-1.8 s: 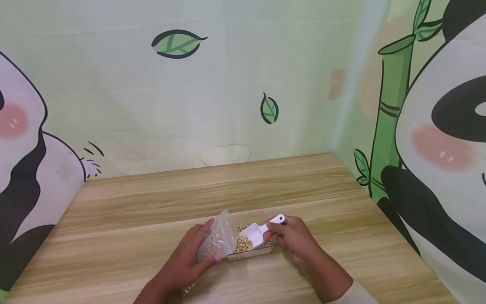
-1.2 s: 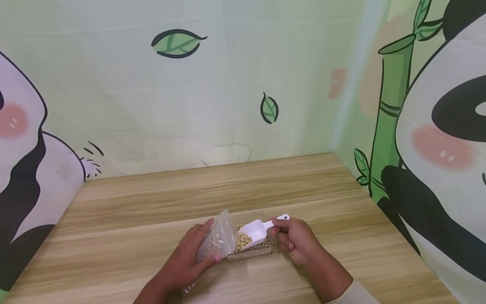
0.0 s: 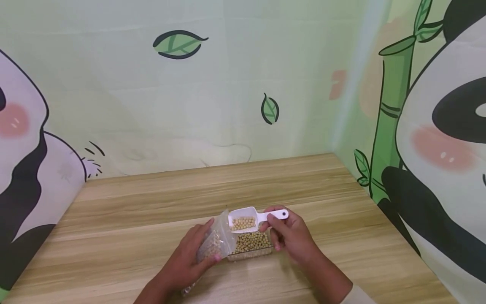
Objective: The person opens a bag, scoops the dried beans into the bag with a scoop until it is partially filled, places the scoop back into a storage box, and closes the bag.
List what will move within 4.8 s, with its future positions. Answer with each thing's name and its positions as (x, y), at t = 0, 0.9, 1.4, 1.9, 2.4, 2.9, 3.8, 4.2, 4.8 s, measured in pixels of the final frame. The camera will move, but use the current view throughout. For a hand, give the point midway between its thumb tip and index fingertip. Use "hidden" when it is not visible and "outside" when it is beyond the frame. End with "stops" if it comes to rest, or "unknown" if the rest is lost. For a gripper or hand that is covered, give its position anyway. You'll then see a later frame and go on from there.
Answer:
white plastic scoop: (254, 219) (266, 215) (267, 221) (264, 226) (262, 231) (260, 231) (258, 232) (257, 234) (259, 229)
right hand: (261, 210) (270, 207) (263, 216) (263, 218) (263, 217) (266, 215) (266, 217) (264, 219) (270, 215)

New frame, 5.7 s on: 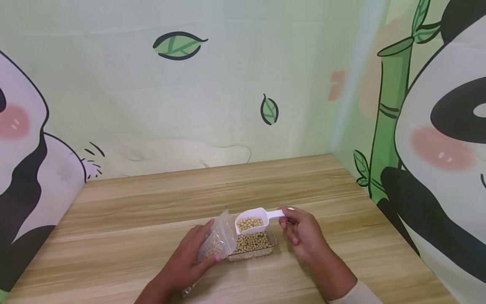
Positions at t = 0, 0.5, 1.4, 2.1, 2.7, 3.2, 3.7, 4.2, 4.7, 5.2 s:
white plastic scoop: (261, 218) (249, 223) (268, 220) (263, 228) (254, 232) (257, 229) (263, 222) (254, 221) (250, 223) (268, 215)
right hand: (276, 207) (260, 211) (268, 209) (267, 214) (262, 220) (269, 216) (277, 210) (266, 209) (261, 212) (275, 204)

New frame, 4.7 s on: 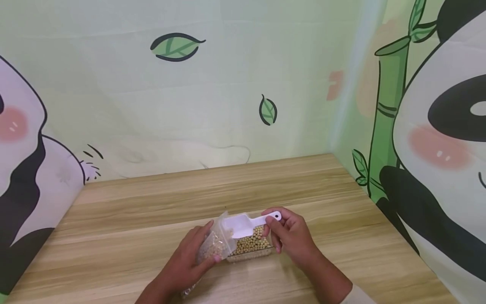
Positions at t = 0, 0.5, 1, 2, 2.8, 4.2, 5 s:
white plastic scoop: (249, 224) (265, 215) (263, 227) (254, 234) (257, 231) (249, 224) (258, 226)
right hand: (259, 212) (274, 204) (264, 216) (260, 220) (269, 215) (259, 213) (268, 212)

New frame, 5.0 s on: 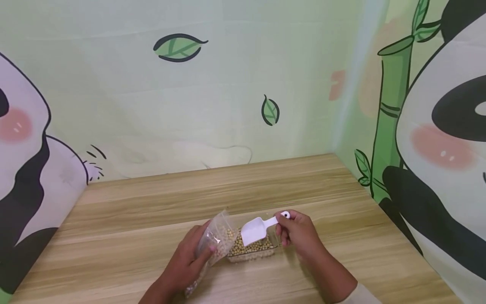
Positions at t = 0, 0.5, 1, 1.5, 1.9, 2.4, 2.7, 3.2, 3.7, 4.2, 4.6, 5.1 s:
clear plastic zip bag: (213, 245) (209, 244) (210, 246) (210, 248) (211, 251) (214, 255) (216, 257) (222, 268) (226, 269) (227, 258) (231, 261) (231, 264)
white plastic scoop: (262, 226) (260, 232) (262, 233) (265, 242) stops
left hand: (214, 225) (210, 223) (206, 223) (203, 224) (201, 226) (203, 232) (205, 235) (201, 240) (197, 234) (193, 234) (198, 237) (205, 241)
right hand: (270, 212) (270, 218) (279, 200) (245, 223) (223, 233) (222, 234) (223, 236) (231, 237) (236, 238) (247, 228) (251, 229) (244, 234)

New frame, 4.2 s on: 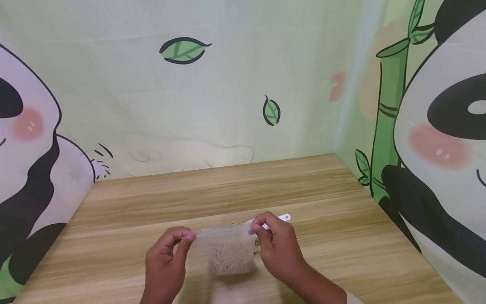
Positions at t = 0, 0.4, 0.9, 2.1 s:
left hand: (196, 229) (201, 232) (207, 236) (215, 235)
right hand: (248, 224) (252, 224) (245, 229) (228, 233)

